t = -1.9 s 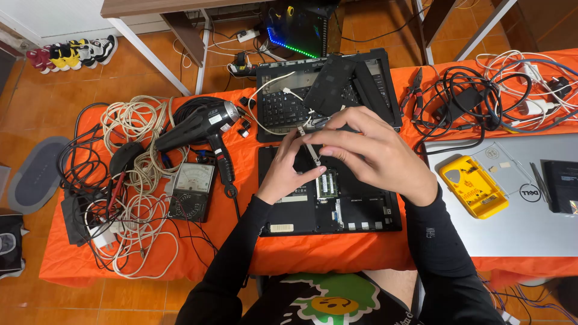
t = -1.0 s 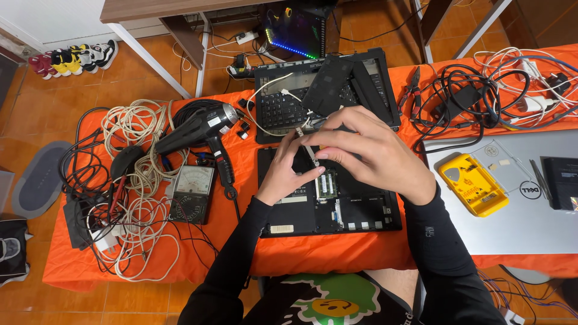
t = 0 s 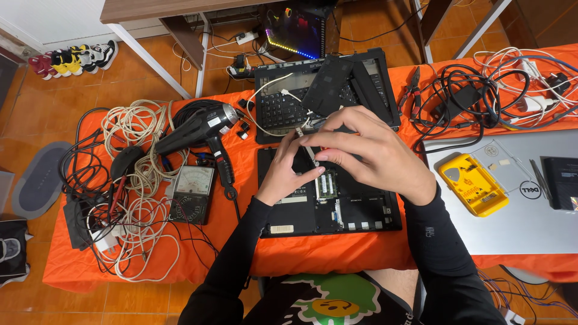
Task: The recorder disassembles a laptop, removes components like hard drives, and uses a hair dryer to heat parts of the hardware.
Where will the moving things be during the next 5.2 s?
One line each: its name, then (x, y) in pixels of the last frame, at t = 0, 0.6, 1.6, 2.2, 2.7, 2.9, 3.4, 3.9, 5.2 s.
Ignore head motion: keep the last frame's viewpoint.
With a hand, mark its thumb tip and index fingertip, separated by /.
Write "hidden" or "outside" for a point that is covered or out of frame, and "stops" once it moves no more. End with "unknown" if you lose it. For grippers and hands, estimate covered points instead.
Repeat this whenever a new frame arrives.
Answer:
red and yellow screwdriver: (322, 148) (321, 150) (321, 145) (319, 146) (319, 146) (319, 148) (318, 149) (314, 159) (314, 153)

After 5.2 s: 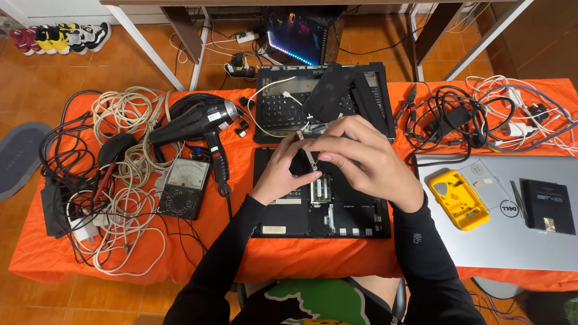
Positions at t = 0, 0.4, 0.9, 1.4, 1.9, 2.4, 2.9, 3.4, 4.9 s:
red and yellow screwdriver: (320, 155) (321, 155) (331, 147) (328, 148) (326, 150) (320, 159) (324, 149) (330, 148) (332, 147)
right hand: (320, 161)/(312, 148) (320, 164)/(313, 148) (328, 155)/(317, 135) (327, 154)/(315, 139) (325, 157)/(314, 141) (323, 164)/(310, 148) (324, 157)/(314, 140) stops

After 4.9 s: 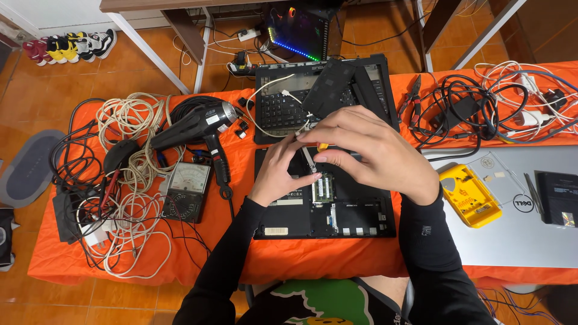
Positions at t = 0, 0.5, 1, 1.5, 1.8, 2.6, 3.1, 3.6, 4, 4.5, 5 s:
right hand: (320, 159)/(306, 138) (323, 153)/(306, 130) (321, 158)/(307, 139) (321, 157)/(306, 138) (320, 160)/(308, 144) (323, 154)/(306, 134) (321, 159)/(306, 141) (321, 159)/(305, 142) (328, 162)/(312, 143) (327, 164)/(312, 148) (315, 157)/(301, 137)

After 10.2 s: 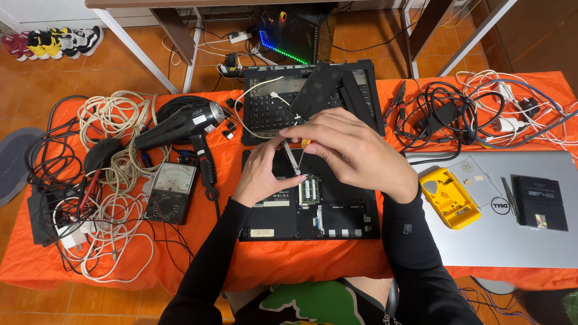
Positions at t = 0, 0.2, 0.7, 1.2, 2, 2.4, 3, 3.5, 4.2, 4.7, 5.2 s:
right hand: (305, 154)/(288, 133) (302, 161)/(287, 142) (299, 160)/(285, 137) (300, 156)/(288, 141) (300, 156)/(285, 140) (299, 158)/(284, 138) (296, 163)/(283, 143) (300, 158)/(284, 135) (294, 165)/(283, 147) (296, 163)/(282, 145) (297, 158)/(282, 138)

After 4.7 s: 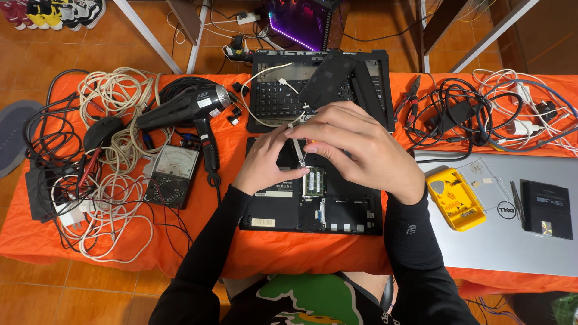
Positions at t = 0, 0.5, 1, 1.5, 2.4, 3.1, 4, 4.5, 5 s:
red and yellow screwdriver: (311, 142) (312, 138) (311, 140) (309, 142) (297, 144) (302, 143) (301, 140) (309, 129) (312, 122)
right hand: (305, 153)/(292, 134) (307, 149)/(293, 127) (305, 152)/(293, 131) (303, 154)/(291, 134) (294, 154)/(278, 136) (297, 150)/(282, 132) (296, 150)/(280, 128) (301, 140)/(297, 119) (309, 129)/(299, 98)

